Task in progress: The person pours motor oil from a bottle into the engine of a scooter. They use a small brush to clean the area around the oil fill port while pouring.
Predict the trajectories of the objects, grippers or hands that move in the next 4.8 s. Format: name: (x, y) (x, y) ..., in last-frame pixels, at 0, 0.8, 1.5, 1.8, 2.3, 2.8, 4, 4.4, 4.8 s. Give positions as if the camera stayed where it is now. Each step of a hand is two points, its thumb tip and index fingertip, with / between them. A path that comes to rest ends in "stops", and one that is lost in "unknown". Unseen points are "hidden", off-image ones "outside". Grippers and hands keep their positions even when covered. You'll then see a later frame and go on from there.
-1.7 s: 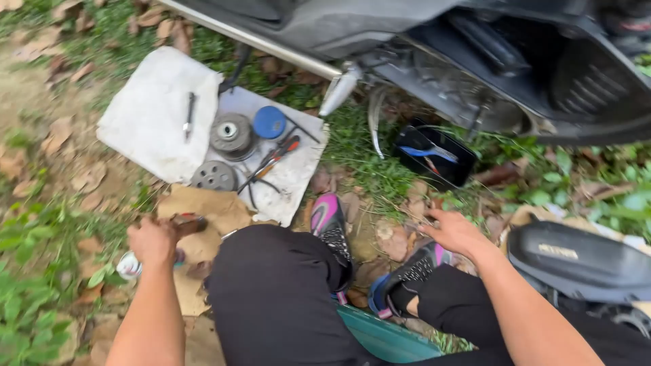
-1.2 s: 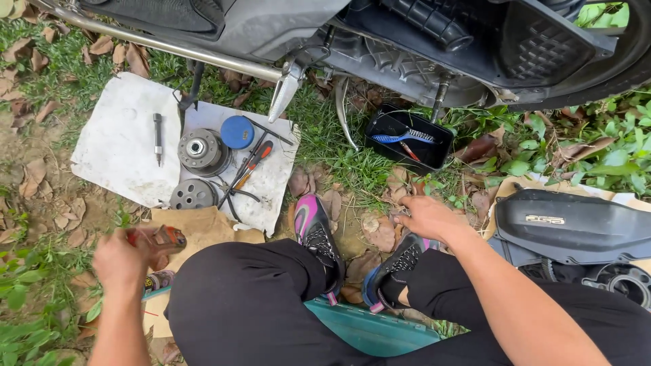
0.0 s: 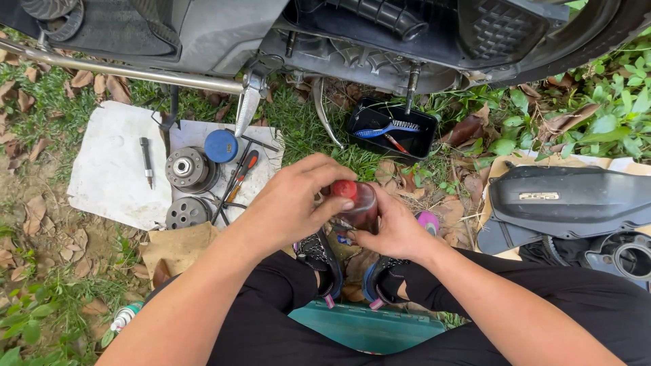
plastic bottle with red cap and orange label: (354, 203) (359, 164) (350, 134) (358, 127) (332, 116) (318, 105) (307, 130) (303, 136) (335, 130)
left hand: (347, 202)/(353, 178) (303, 179)/(302, 147) (305, 196)/(305, 165) (304, 199)/(303, 166) (301, 200)/(299, 169) (295, 204)/(294, 171) (294, 210)/(291, 176) (293, 211)/(287, 184) (296, 214)/(299, 178)
right hand: (356, 240)/(353, 199) (356, 158)/(357, 148) (340, 134)/(349, 118) (361, 108)/(360, 110) (321, 119)/(338, 96) (306, 109)/(320, 89) (299, 120)/(299, 117) (293, 128)/(299, 123) (337, 114)/(333, 116)

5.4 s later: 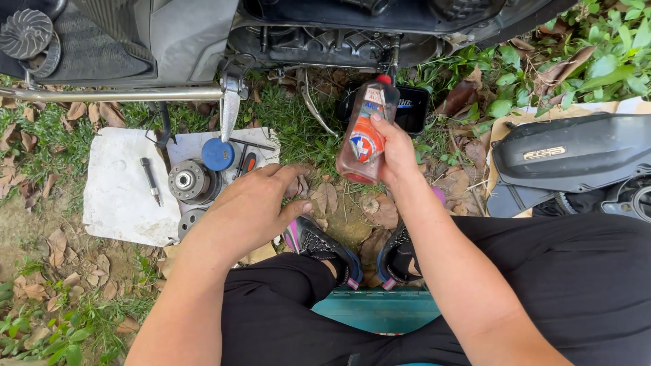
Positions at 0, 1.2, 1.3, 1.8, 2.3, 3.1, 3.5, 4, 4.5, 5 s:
plastic bottle with red cap and orange label: (369, 131) (313, 139) (311, 132) (337, 155) (341, 143) (324, 131) (338, 127) (363, 63) (324, 88) (320, 106)
small orange-handled brush: (385, 121) (385, 121) (386, 118) (388, 121) (385, 113) (450, 46) (424, 60) (427, 39) (439, 45) (427, 67)
left hand: (305, 205)/(303, 169) (321, 167)/(302, 139) (319, 165)/(299, 135) (329, 180)/(324, 150) (329, 175)/(320, 149) (312, 166)/(309, 131) (320, 157)/(320, 124) (354, 102)/(341, 65) (322, 123)/(305, 93) (317, 140)/(301, 112)
right hand: (371, 117)/(367, 117) (387, 131)/(378, 126) (397, 121)/(393, 121) (398, 130)/(408, 124) (398, 117)/(411, 123) (478, 46)/(474, 42) (453, 61)/(445, 56) (447, 53)/(436, 48) (458, 58)/(450, 53) (454, 69)/(443, 70)

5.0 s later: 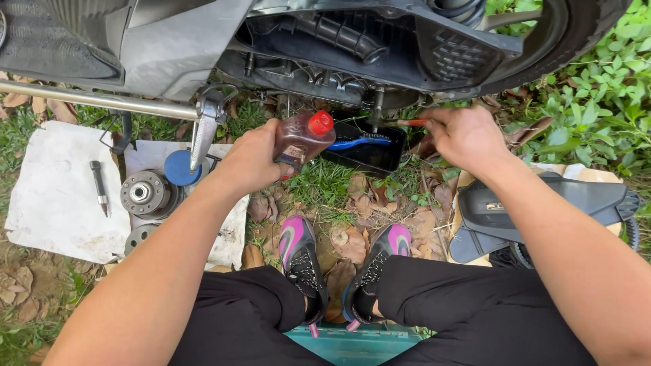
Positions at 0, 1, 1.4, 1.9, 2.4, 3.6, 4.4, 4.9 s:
plastic bottle with red cap and orange label: (300, 140) (310, 143) (314, 143) (312, 147) stops
small orange-handled brush: (410, 123) (411, 105) (405, 117) (409, 116) (415, 110) (416, 104) (415, 108) (412, 115)
left hand: (293, 175)/(279, 143) (297, 176)/(289, 141) (300, 177)/(293, 141) (295, 178)/(290, 143) (295, 179)/(289, 143) (296, 179)/(291, 143) (295, 179)/(290, 144) (292, 180)/(294, 147)
right hand: (433, 125)/(423, 122) (432, 110)/(423, 108) (426, 119)/(418, 118) (433, 115)/(424, 115) (441, 113)/(431, 110) stops

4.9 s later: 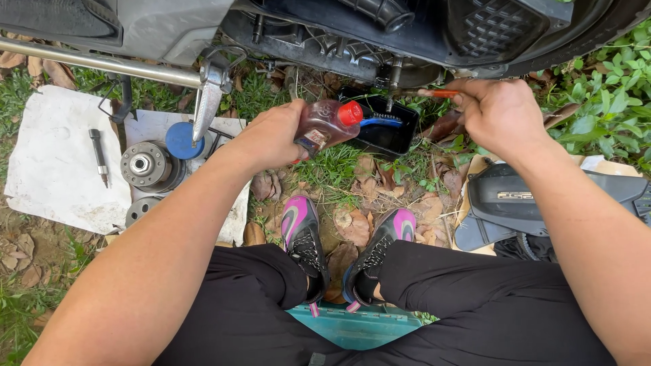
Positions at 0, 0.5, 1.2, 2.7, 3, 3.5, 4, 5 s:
plastic bottle with red cap and orange label: (324, 127) (324, 127) (324, 126) (326, 125) (332, 123) (320, 115) (313, 111) (311, 117)
small orange-handled brush: (432, 94) (435, 102) (439, 102) (439, 86) (421, 78) (433, 90) (429, 97) (402, 89)
left hand: (301, 158)/(305, 123) (302, 158)/(304, 125) (301, 158)/(306, 125) (303, 157)/(305, 123) (312, 156)/(308, 117) (298, 151)/(298, 114) (299, 148)/(288, 117) (300, 153)/(287, 120)
right hand: (462, 96)/(450, 87) (464, 105)/(452, 96) (468, 104)/(458, 94) (466, 96)/(455, 83) (437, 101)/(434, 88) (436, 101)/(429, 100) (418, 116)/(426, 99) (392, 115)/(403, 84)

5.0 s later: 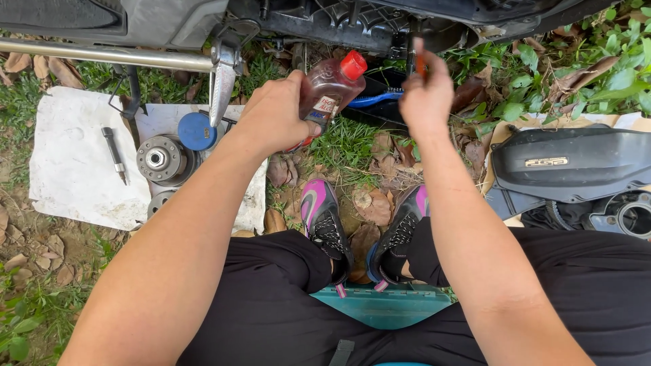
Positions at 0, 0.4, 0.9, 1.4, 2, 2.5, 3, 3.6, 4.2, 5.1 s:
plastic bottle with red cap and orange label: (328, 95) (329, 93) (317, 86) (308, 85) (289, 70) (293, 89) (296, 92) stops
small orange-handled brush: (420, 56) (412, 58) (412, 43) (399, 40) (381, 49) (371, 45) (378, 46) stops
left hand: (319, 133)/(302, 99) (319, 132)/(302, 96) (311, 129)/(290, 91) (300, 127)/(281, 88) (289, 110)/(258, 77) (289, 126)/(267, 88) (291, 127)/(267, 92) (291, 128)/(270, 89) (289, 127)/(269, 88) (282, 122)/(268, 86)
right hand: (411, 86)/(421, 51) (409, 82)/(409, 58) (405, 69)/(410, 44) (398, 61)/(398, 36) (384, 68)/(384, 51) (372, 65)/(371, 48) (378, 69)/(378, 46) (373, 84)/(375, 56) (373, 71)/(379, 50) (369, 82)/(370, 62)

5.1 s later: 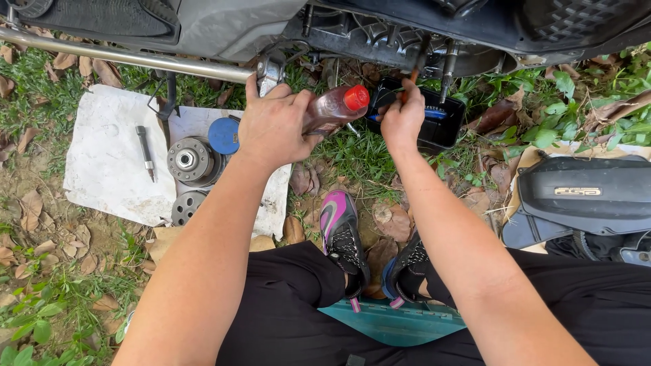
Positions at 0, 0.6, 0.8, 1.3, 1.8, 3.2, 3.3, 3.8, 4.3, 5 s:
small orange-handled brush: (417, 67) (401, 79) (400, 80) (422, 98) (454, 95) (489, 85) (492, 87) (418, 69) (405, 68) (420, 64)
right hand: (401, 100)/(404, 80) (394, 96)/(407, 78) (394, 98)/(406, 80) (416, 120)/(422, 110) (457, 104)/(458, 92) (483, 106)/(485, 95) (482, 107)/(489, 96) (406, 89)/(407, 79) (402, 91)/(399, 79) (416, 89)/(417, 73)

